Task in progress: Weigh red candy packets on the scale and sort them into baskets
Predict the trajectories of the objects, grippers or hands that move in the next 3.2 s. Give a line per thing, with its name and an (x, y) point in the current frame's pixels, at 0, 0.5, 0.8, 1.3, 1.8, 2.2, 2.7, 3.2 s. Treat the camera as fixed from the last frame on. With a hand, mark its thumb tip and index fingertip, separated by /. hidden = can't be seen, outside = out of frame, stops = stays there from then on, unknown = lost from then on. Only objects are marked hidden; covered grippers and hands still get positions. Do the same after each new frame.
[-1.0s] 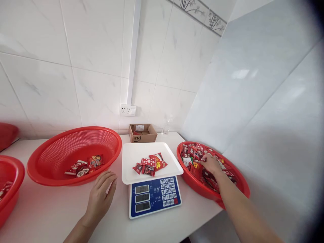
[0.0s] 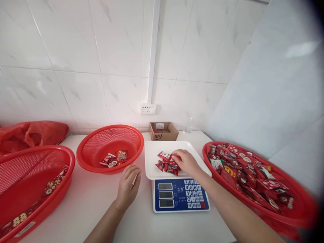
red and white candy packet: hidden hidden hidden hidden hidden hidden (229, 176) (227, 193)
right hand: (173, 155)/(171, 156) (236, 165)/(236, 159) (240, 171)/(241, 165) (241, 173)/(238, 169) (240, 171)/(237, 165) (240, 168)/(239, 170) (226, 180)/(223, 183) (220, 196)/(217, 199)

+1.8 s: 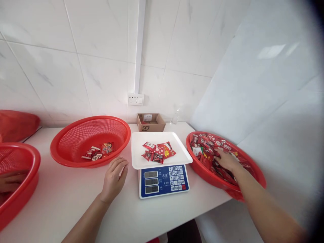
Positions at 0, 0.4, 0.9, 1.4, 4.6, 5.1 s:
red and white candy packet: hidden hidden (206, 161) (203, 175) hidden hidden
left hand: (126, 166)/(129, 164) (126, 166)/(130, 164) (126, 166)/(130, 164) (126, 166)/(130, 164) (118, 156)/(116, 143) (163, 165)/(160, 146)
right hand: (215, 156)/(213, 152) (216, 154)/(215, 155) (204, 165)/(202, 167) (198, 178)/(195, 181) unknown

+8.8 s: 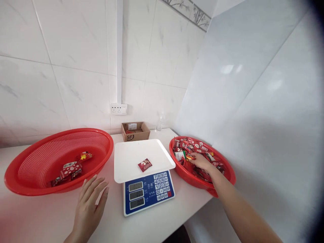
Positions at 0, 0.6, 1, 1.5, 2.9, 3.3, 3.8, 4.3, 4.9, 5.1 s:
red packet with gold emblem: (190, 157) (160, 157) (144, 157) stops
right hand: (189, 160)/(187, 158) (165, 154)/(163, 147) (140, 167)/(139, 157) (181, 143)/(182, 136) (201, 151)/(200, 149) (199, 149)/(200, 149) (200, 156)/(201, 150) (198, 147)/(195, 142) (181, 143)/(183, 143) (184, 146)/(186, 146)

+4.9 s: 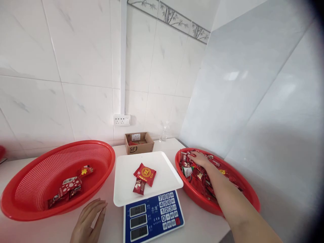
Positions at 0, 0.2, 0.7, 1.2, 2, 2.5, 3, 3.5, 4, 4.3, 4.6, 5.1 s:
small orange-red candy: hidden hidden (196, 151) (156, 172) (149, 171) (153, 172) (153, 172) (151, 174) (148, 177) (145, 180) outside outside
left hand: (102, 213)/(105, 206) (103, 213)/(106, 207) (104, 212)/(109, 208) (103, 212)/(108, 208) (104, 212)/(109, 209) (106, 213)/(111, 209) (109, 213)/(113, 205) (148, 184)/(156, 176) (148, 169)/(155, 168) (150, 185)/(150, 179) outside outside
right hand: (188, 156)/(190, 156) (191, 160)/(194, 160) (187, 152)/(188, 152) (149, 175)/(152, 174) (145, 172)/(146, 160) (187, 197)/(185, 192) (187, 208)/(184, 205) (189, 210)/(186, 207) (191, 212)/(187, 207) (193, 212)/(188, 207) (188, 231)/(185, 232) outside

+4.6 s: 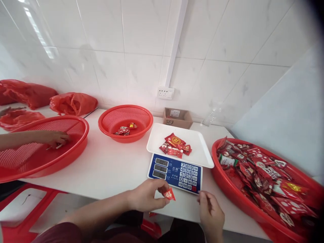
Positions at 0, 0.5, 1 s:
small orange-red candy: (169, 194) (170, 209) (167, 207)
left hand: (167, 202)/(169, 195) (163, 214)/(171, 210) (160, 210)/(167, 203)
right hand: (200, 193)/(198, 195) (163, 206)/(161, 212) (160, 201)/(159, 211)

